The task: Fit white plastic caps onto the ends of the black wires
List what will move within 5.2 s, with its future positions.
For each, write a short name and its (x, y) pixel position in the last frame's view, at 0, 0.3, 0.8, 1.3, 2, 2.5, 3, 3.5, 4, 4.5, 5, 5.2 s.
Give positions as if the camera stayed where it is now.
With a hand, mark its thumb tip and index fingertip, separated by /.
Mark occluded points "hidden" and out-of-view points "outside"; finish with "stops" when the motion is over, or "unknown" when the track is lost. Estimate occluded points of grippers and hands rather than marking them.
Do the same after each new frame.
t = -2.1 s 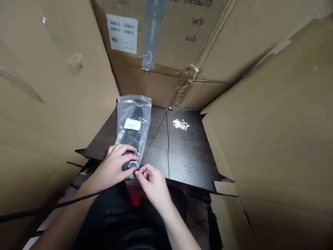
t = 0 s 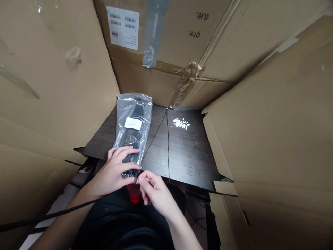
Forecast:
left hand: (133, 174)/(139, 171) (132, 175)/(138, 175) (134, 174)/(142, 171) (139, 171)/(145, 172) (132, 176)/(137, 168) (129, 174)/(131, 170) (129, 174)/(135, 166) (128, 174)/(138, 166) (135, 179)/(138, 170) (135, 175)/(140, 169) (133, 175)/(141, 173) (135, 176)/(138, 178)
right hand: (138, 177)/(140, 184) (139, 178)/(140, 184) (141, 179)/(145, 187) (145, 177)/(147, 186) (148, 170)/(145, 181) (134, 176)/(134, 179) (136, 173)/(140, 181) (136, 186)/(141, 194) (146, 182)/(148, 187) (143, 189)/(150, 198) (139, 190)/(147, 199) (139, 184)/(141, 195)

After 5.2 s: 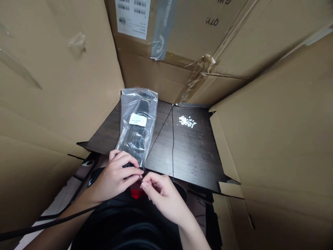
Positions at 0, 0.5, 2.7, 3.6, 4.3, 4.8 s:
thin black wire: (141, 176) (140, 175) (228, 205) (170, 129) (168, 140) (189, 140)
right hand: (142, 182)/(144, 192) (145, 174)/(138, 165) unknown

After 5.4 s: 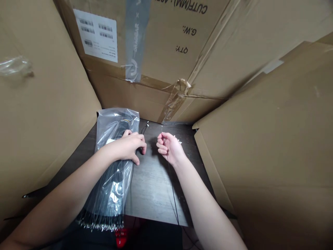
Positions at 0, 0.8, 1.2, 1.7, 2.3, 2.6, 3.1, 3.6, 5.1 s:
thin black wire: (171, 179) (146, 173) (148, 174) (149, 174) (148, 175) (147, 176) (146, 175) (145, 176) (143, 175)
thin black wire: (132, 170) (132, 178) stops
small white plastic cap: hidden hidden hidden hidden (164, 136) (156, 137) stops
left hand: (139, 163)/(142, 155) (154, 135)/(154, 135) (155, 140)/(154, 139) (156, 142)/(154, 141) (156, 144)/(154, 142) (156, 143)/(154, 143) (155, 143)/(154, 144) (154, 142)/(153, 143) (154, 141)/(152, 141)
right hand: (160, 132)/(161, 137) (172, 132)/(167, 133) (165, 138)/(163, 137) (166, 138)/(164, 139) (163, 136)/(163, 137) (156, 136)/(157, 135) (154, 138)/(154, 137) (153, 140)/(154, 138) (152, 141)/(154, 139)

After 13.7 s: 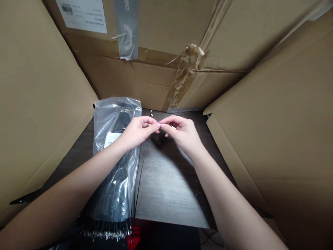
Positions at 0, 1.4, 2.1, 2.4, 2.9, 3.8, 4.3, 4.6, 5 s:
thin black wire: (140, 171) (147, 171) (147, 171) (146, 171) (145, 171) stops

